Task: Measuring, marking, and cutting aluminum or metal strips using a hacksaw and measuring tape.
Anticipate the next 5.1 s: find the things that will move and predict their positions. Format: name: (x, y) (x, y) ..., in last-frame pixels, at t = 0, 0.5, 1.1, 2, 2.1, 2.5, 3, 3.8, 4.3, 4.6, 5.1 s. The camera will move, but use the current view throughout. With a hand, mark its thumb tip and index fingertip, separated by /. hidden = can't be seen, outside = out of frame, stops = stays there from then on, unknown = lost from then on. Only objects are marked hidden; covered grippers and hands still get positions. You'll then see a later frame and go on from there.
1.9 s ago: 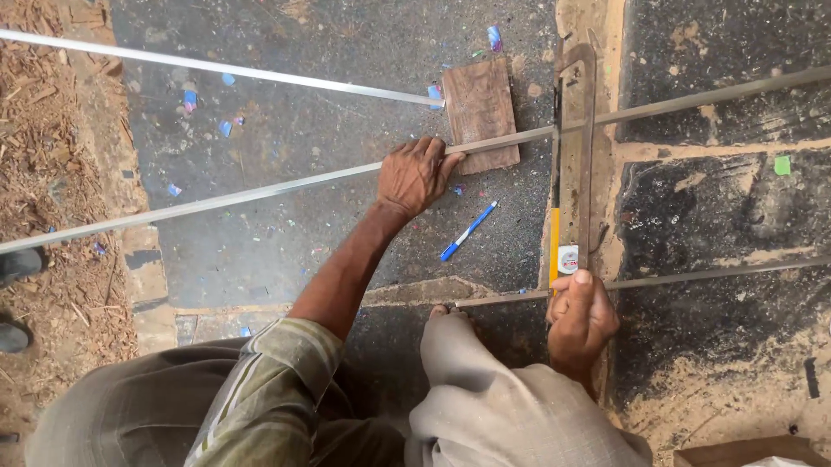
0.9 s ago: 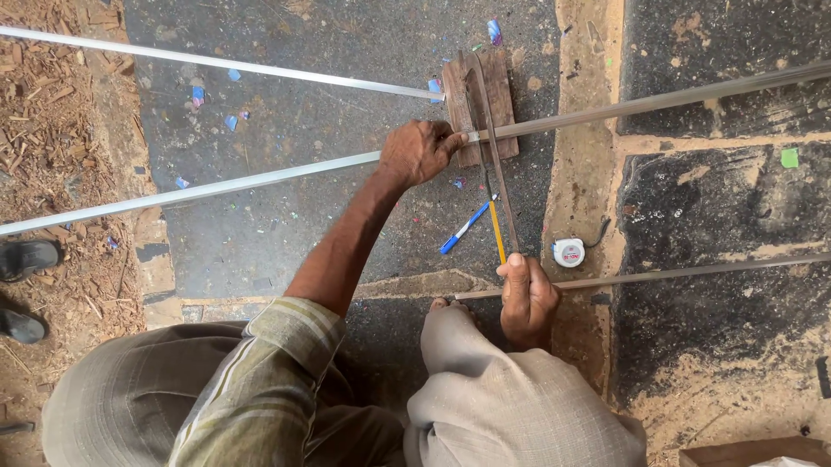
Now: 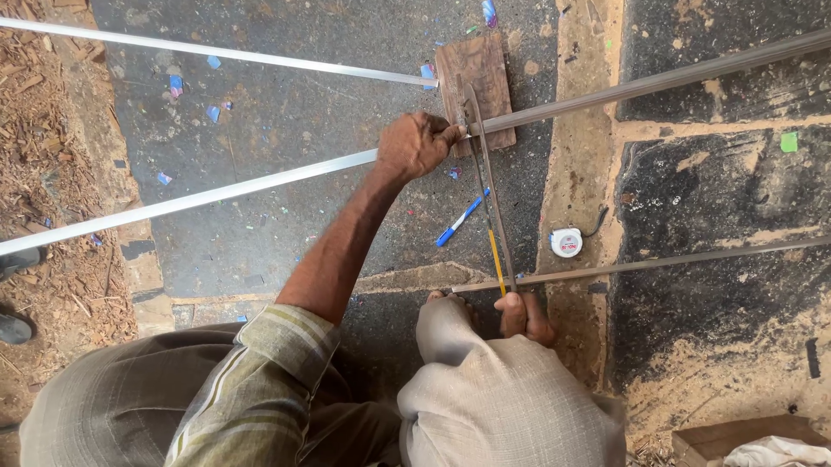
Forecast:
hacksaw with yellow and black blade: (487, 208) (474, 114) (466, 108) (488, 144) (474, 84) (499, 187) (502, 188) (483, 107) (484, 125) (486, 141) (457, 66)
bundle of long aluminum strips: (467, 130) (472, 134) (472, 134) (474, 130) (474, 135) (479, 139) (479, 142) (478, 138) (481, 115) (472, 131) (471, 139)
right hand: (517, 291)/(501, 303) (497, 208)/(486, 219) (492, 206)/(486, 217) (516, 234)/(506, 246) (495, 174)/(490, 188) (523, 248)/(509, 261) (509, 228)/(498, 239) (505, 186)/(494, 204) (499, 220)/(496, 231) (515, 238)/(503, 253) (481, 143)/(477, 156)

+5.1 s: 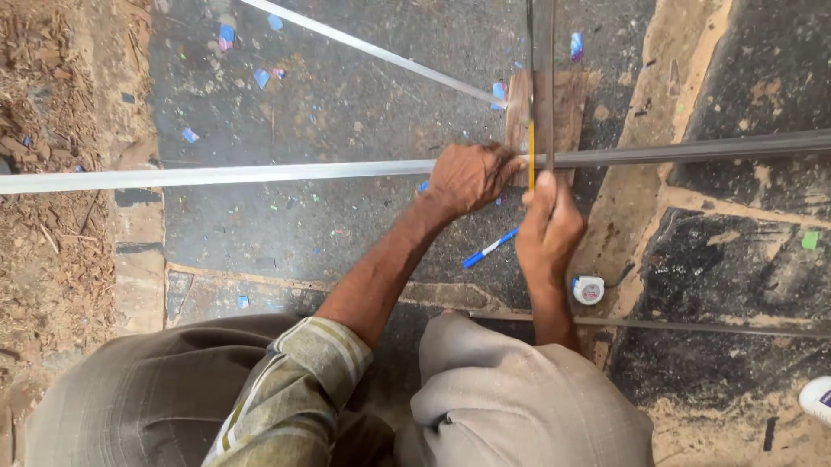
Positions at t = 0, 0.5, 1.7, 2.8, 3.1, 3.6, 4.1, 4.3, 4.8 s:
hacksaw with yellow and black blade: (540, 91) (551, 77) (539, 156) (530, 160) (532, 110) (534, 118) (527, 136) (530, 96) (531, 110)
bundle of long aluminum strips: (525, 162) (527, 162) (526, 148) (518, 142) (519, 155) (526, 140) (520, 142) (518, 154) (518, 152)
right hand: (547, 176)/(534, 185) (553, 141)/(540, 151) (546, 254)/(528, 263) (534, 259)/(517, 269) (538, 156)/(528, 166) (533, 180)/(525, 187) (528, 214)/(518, 222) (539, 164)/(525, 179) (541, 177)/(525, 193)

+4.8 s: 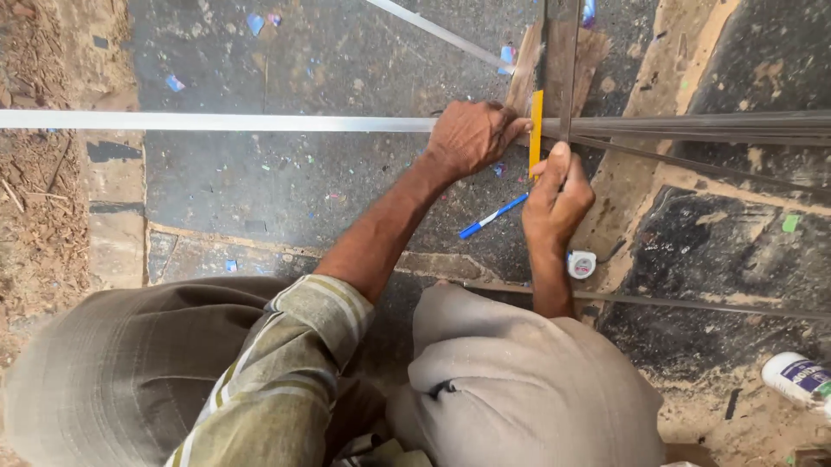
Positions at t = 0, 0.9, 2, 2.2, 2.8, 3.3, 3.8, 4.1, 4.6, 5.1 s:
hacksaw with yellow and black blade: (553, 80) (544, 141) (549, 121) (543, 81) (548, 94) (550, 92) (567, 69) (554, 105) (549, 129) (553, 147)
bundle of long aluminum strips: (532, 126) (536, 128) (537, 111) (533, 124) (536, 124) (538, 116) (548, 112) (539, 99) stops
left hand: (532, 123)/(515, 123) (537, 125)/(511, 132) (533, 111)/(514, 115) (532, 121)/(511, 126) (535, 118)/(513, 124) (533, 109)/(513, 109) (542, 113)/(519, 111) (539, 104)/(515, 104) (535, 108)/(509, 108) (533, 101)/(512, 99)
right hand: (561, 150)/(540, 168) (546, 242)/(532, 249) (546, 217)/(537, 218) (544, 160)/(536, 162) (554, 197)/(536, 210) (559, 189)/(544, 199) (569, 146)/(552, 161) (565, 195)/(551, 196) (557, 234)/(541, 241) (560, 264)/(542, 267)

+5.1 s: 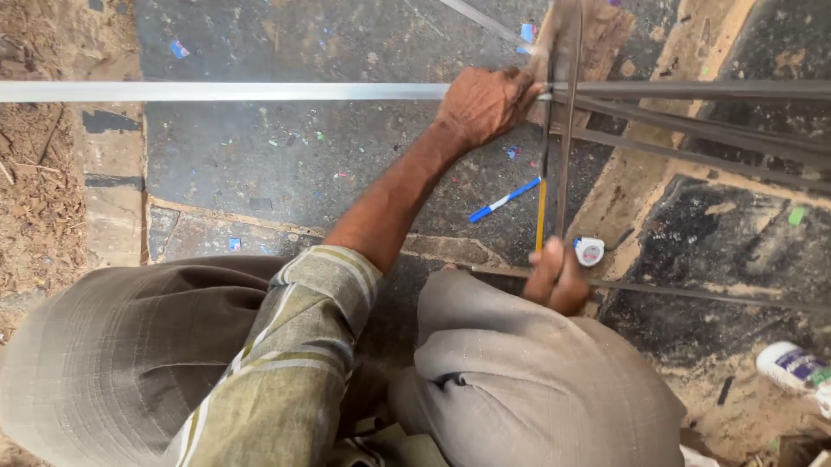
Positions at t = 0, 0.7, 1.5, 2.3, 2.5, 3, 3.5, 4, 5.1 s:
bundle of long aluminum strips: (544, 91) (536, 73) (523, 94) (529, 92) (532, 95) (534, 99) (534, 96) (532, 99) (573, 66)
left hand: (537, 88)/(514, 87) (531, 70)/(502, 77) (516, 92)/(488, 96) (526, 90)/(501, 94) (525, 94)/(502, 96) (531, 94)/(510, 93) (529, 92)/(506, 95) (528, 96)/(505, 98) (567, 107)/(516, 26)
right hand: (561, 246)/(542, 250) (635, 287)/(640, 284) (628, 153)/(627, 153) (638, 132)/(649, 128) (643, 147)/(651, 133) (642, 142)/(651, 129) (642, 131)/(643, 119) (642, 121)/(660, 101) (730, 194)/(763, 156)

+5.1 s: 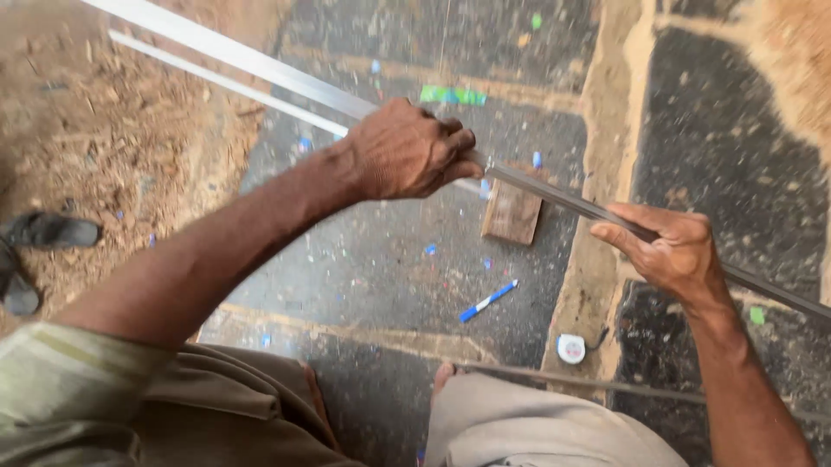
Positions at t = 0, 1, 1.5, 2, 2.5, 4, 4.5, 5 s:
bundle of long aluminum strips: (488, 166) (430, 325) (344, 369) (302, 367) (307, 334) (344, 244) (438, 283) (448, 271)
left hand: (480, 174)/(455, 149) (288, 438)/(183, 308) outside/(137, 416) (215, 438)/(162, 407) (206, 357)/(160, 357) (285, 236)/(281, 237) (406, 266)/(390, 269) (398, 257)/(380, 263)
right hand: (602, 232)/(612, 210) (828, 412)/outside (605, 400)/(638, 363) (472, 354)/(510, 372) (468, 340)/(480, 336) (516, 291)/(537, 278) (547, 325)/(565, 318) (559, 310)/(596, 302)

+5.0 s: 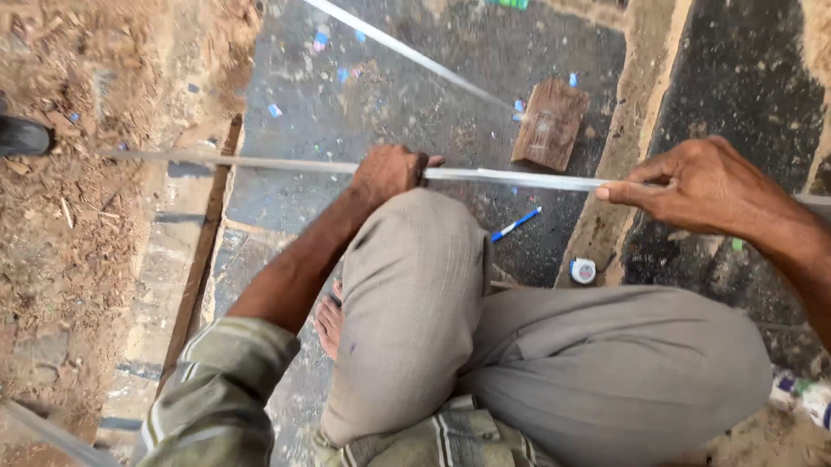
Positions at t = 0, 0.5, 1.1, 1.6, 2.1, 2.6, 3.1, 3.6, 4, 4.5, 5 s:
bundle of long aluminum strips: (493, 176) (443, 170) (417, 198) (424, 192) (415, 181) (463, 143) (466, 147) (473, 188) (490, 210) (480, 221) (479, 223)
left hand: (437, 168)/(416, 177) (332, 154)/(307, 163) (355, 193)/(323, 211) (358, 191)/(321, 211) (356, 171)/(344, 171) (329, 160)/(320, 162) (261, 155)/(241, 167) (362, 213)/(348, 208) (402, 213)/(398, 197) (412, 212)/(414, 201) (407, 214)/(406, 203)
right hand: (611, 199)/(637, 196) (621, 205)/(630, 219) (555, 213)/(559, 217) (564, 207)/(568, 224) (603, 198)/(612, 192) (646, 165)/(656, 170) (607, 181)/(606, 200) (591, 200)/(593, 216) (589, 221)/(603, 236) (572, 232)/(576, 241) (569, 234)/(569, 237)

